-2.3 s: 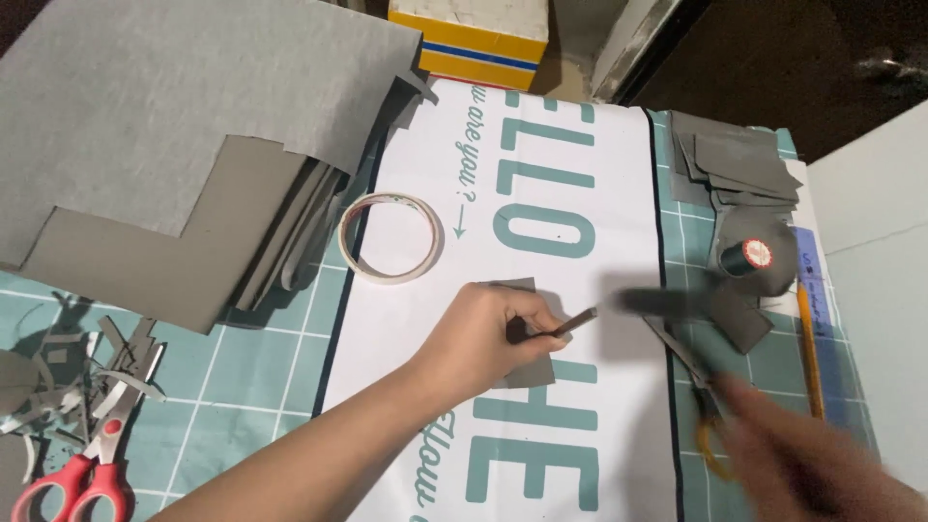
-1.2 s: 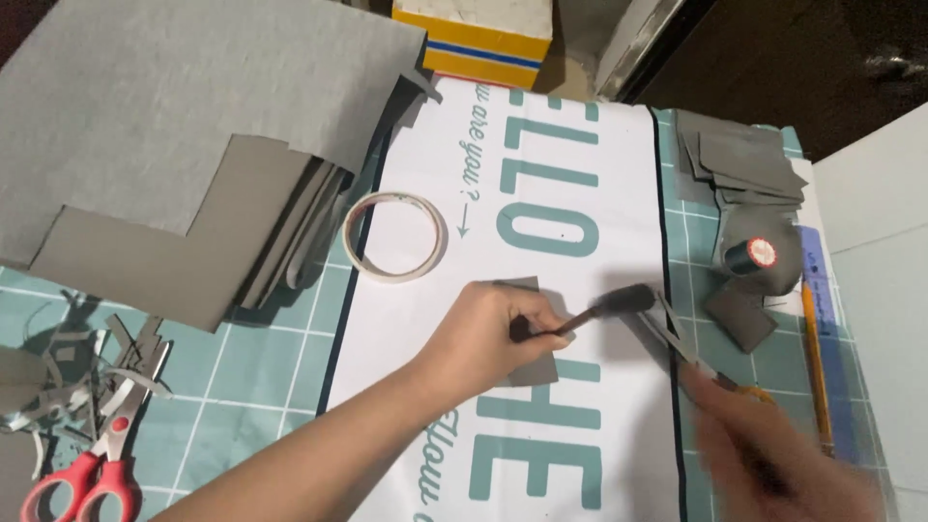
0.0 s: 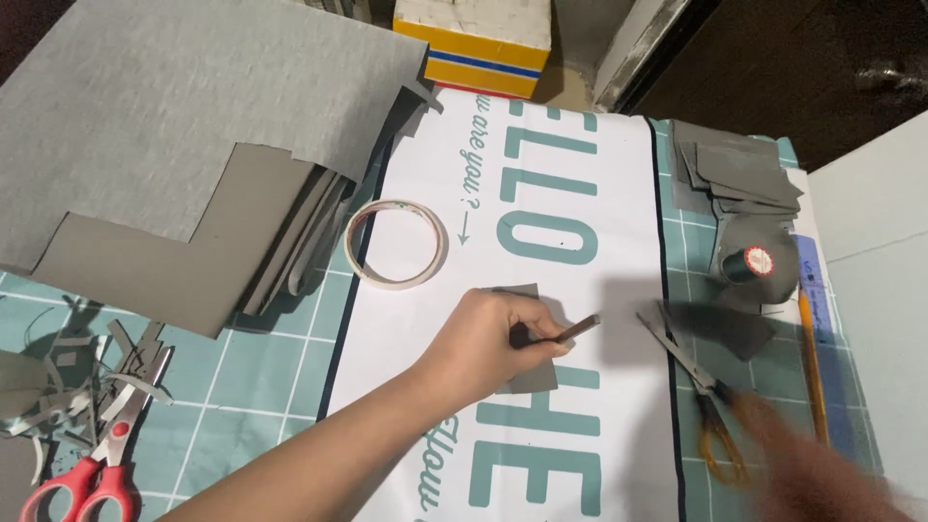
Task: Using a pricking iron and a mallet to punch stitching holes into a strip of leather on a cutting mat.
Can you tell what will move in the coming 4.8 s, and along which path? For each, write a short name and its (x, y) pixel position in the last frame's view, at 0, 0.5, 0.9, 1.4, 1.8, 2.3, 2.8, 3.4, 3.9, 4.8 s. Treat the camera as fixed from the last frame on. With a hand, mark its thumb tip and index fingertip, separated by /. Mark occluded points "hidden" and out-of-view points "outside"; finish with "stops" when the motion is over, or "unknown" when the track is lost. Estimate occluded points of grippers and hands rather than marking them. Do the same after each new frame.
black mallet: (725, 362) (654, 352) (651, 355) (653, 351) (669, 341) (700, 321) (679, 249) (743, 277) (714, 296) (722, 305)
metal pricking iron: (568, 334) (566, 334) (566, 332) (563, 331) (569, 336) (565, 333) (585, 323) (641, 327) (617, 348) (613, 352)
left hand: (565, 351)/(562, 350) (564, 354)/(562, 350) (564, 353)/(560, 350) (562, 349)/(559, 347) (569, 362)/(569, 354) (565, 355)/(562, 351) (547, 354)/(570, 331) (522, 368)/(540, 347) stops
right hand: (750, 390)/(744, 446) (702, 422)/(685, 393) (715, 458)/(712, 395) (712, 429)/(692, 395) unknown

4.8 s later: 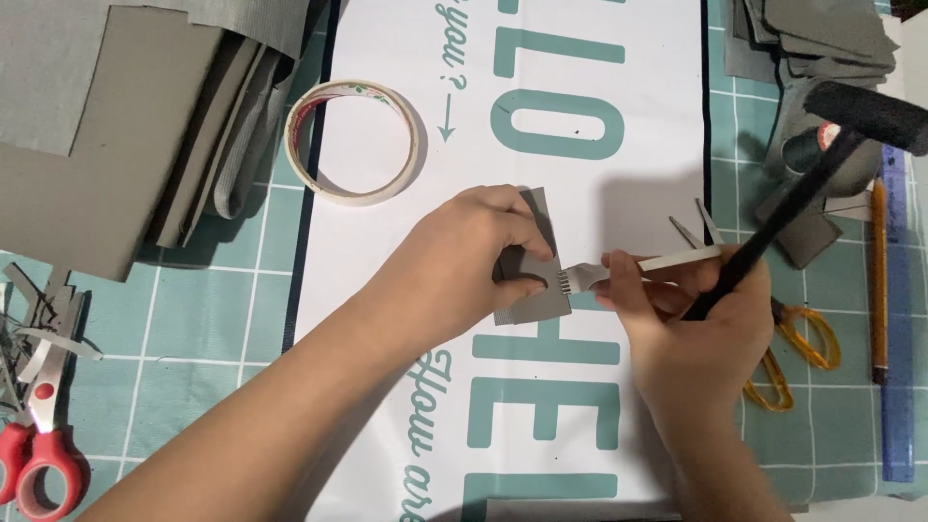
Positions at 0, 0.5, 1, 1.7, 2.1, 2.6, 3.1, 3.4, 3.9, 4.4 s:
black mallet: (800, 196) (808, 194) (780, 186) (699, 209) (661, 224) (683, 212) (727, 198) (849, 193) (824, 186) (800, 180)
metal pricking iron: (641, 265) (639, 264) (636, 261) (623, 260) (614, 260) (617, 262) (633, 264) (669, 250) (659, 257) (645, 263)
left hand: (522, 290)/(546, 263) (526, 288)/(546, 262) (524, 289)/(547, 264) (529, 289)/(542, 254) (473, 149)/(492, 145) (521, 277)/(520, 239) (515, 279)/(517, 243) (511, 274)/(514, 240) (519, 280)/(519, 244) (520, 282)/(519, 246)
right hand: (610, 261)/(667, 267) (608, 263)/(675, 257) (598, 266)/(678, 236) (575, 268)/(643, 286) (583, 271)/(624, 286) (587, 271)/(634, 277) (587, 263)/(641, 276) (637, 248)/(716, 268) (618, 259)/(698, 251) (598, 266)/(668, 262)

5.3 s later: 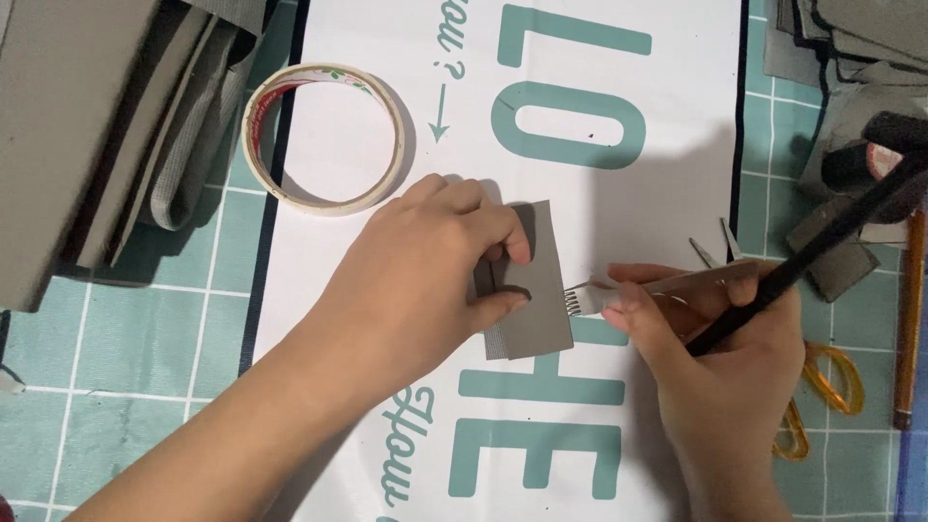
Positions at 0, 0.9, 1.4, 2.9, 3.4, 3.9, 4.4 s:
black mallet: (848, 220) (847, 249) (836, 254) (829, 184) (813, 204) (736, 214) (718, 201)
metal pricking iron: (658, 287) (664, 293) (661, 298) (641, 282) (635, 291) (626, 276) (612, 277)
left hand: (515, 304)/(515, 266) (516, 306)/(515, 266) (517, 305)/(516, 265) (513, 303)/(517, 263) (515, 302)/(516, 262) (594, 317)/(630, 259) (592, 310)/(582, 297)
right hand: (618, 299)/(710, 296) (611, 300)/(722, 303) (605, 307)/(720, 305) (591, 303)/(678, 265) (585, 301)/(667, 296) (577, 295)/(644, 272) (572, 312)/(653, 288)

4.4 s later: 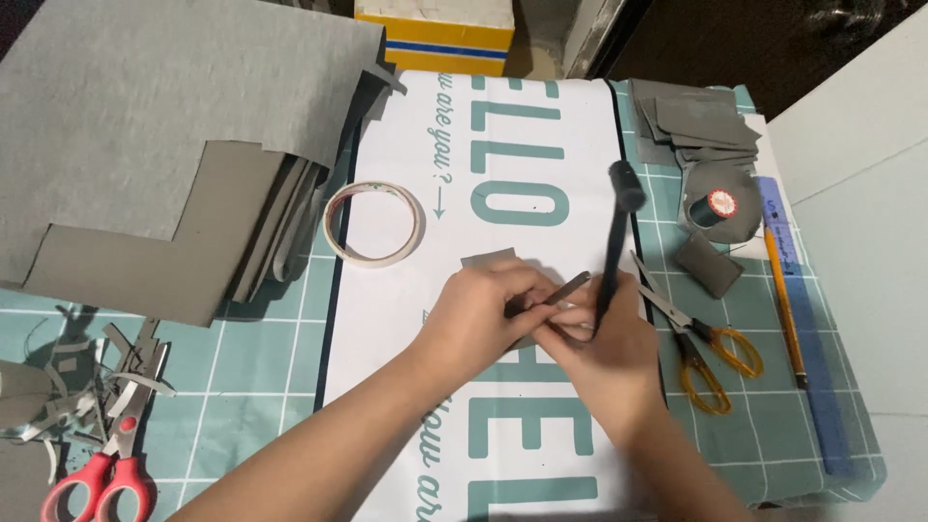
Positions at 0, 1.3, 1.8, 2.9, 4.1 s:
black mallet: (616, 239) (700, 291) (635, 314) (630, 311) (728, 297)
left hand: (551, 313)/(542, 303) (555, 320)/(542, 324) (557, 321)/(543, 325) (553, 311)/(540, 313) (559, 324)/(551, 322)
right hand: (543, 323)/(593, 301) (743, 364)/(743, 338) (698, 380)/(691, 354) (698, 381)/(691, 378) (749, 384)/(758, 436)

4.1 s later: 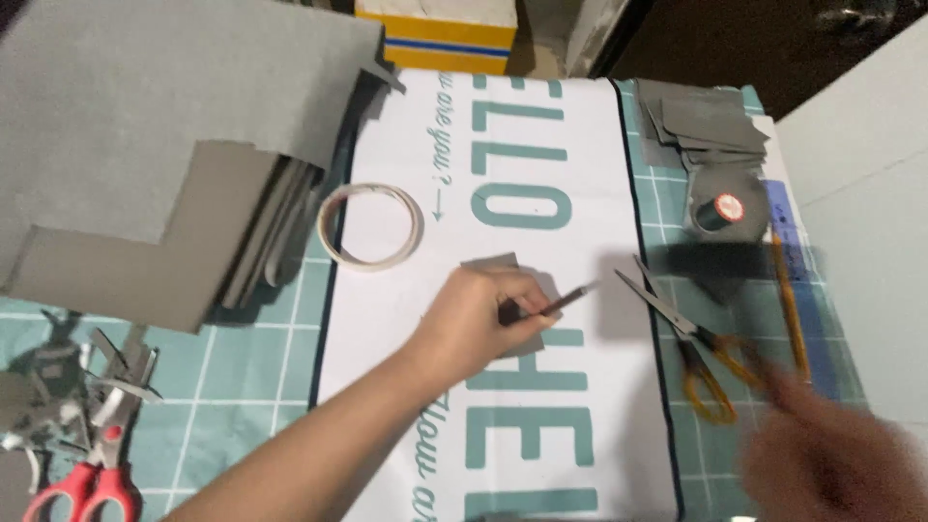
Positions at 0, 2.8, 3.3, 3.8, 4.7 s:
black mallet: (732, 297) hidden (629, 317) (624, 324) (630, 218)
left hand: (558, 323)/(550, 322) (552, 318)/(549, 315) (551, 321)/(541, 319) (549, 315)/(539, 317) (528, 347)/(523, 285)

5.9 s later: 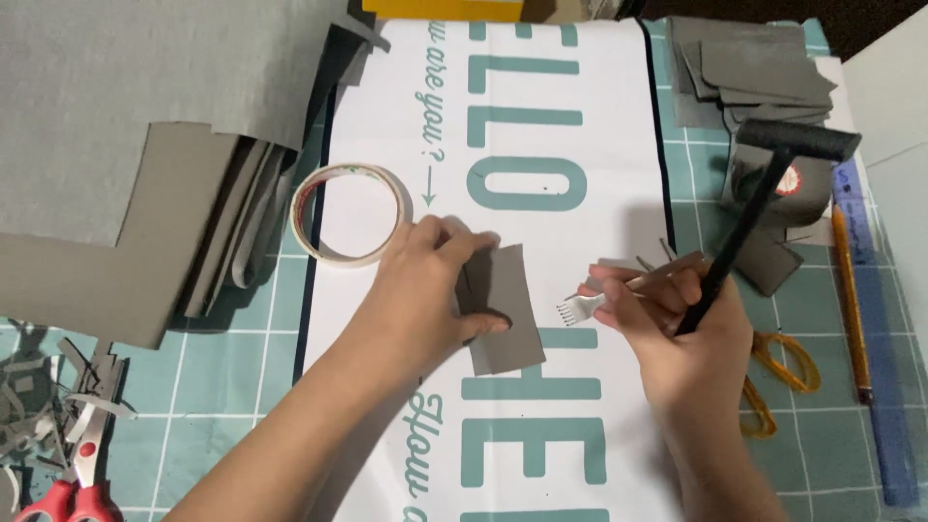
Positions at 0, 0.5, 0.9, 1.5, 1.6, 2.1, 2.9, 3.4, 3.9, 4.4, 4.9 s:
black mallet: (754, 210) (760, 210) (752, 211) (733, 211) (730, 208) (728, 204) (732, 217) (731, 237) (723, 227) (706, 248) (665, 256)
metal pricking iron: (631, 287) (636, 291) (629, 289) (611, 296) (608, 295) (602, 290) (604, 297) (601, 301) (599, 298) (595, 305) (591, 305)
left hand: (501, 332)/(493, 241) (501, 328)/(488, 264) (479, 317)/(504, 261) (508, 346)/(521, 298) (510, 340)/(521, 290) (518, 338)/(517, 274) (519, 336)/(517, 273) (519, 338)/(517, 271) (519, 335)/(518, 271) (520, 336)/(517, 272) (516, 333)/(520, 279)
right hand: (613, 287)/(673, 304) (618, 289)/(675, 310) (608, 288)/(654, 303) (593, 305)/(664, 305) (582, 311)/(659, 303) (569, 307)/(646, 297) (567, 311)/(646, 313) (554, 311)/(635, 318) (556, 307)/(633, 313) (551, 307)/(626, 325) (554, 308)/(621, 327)

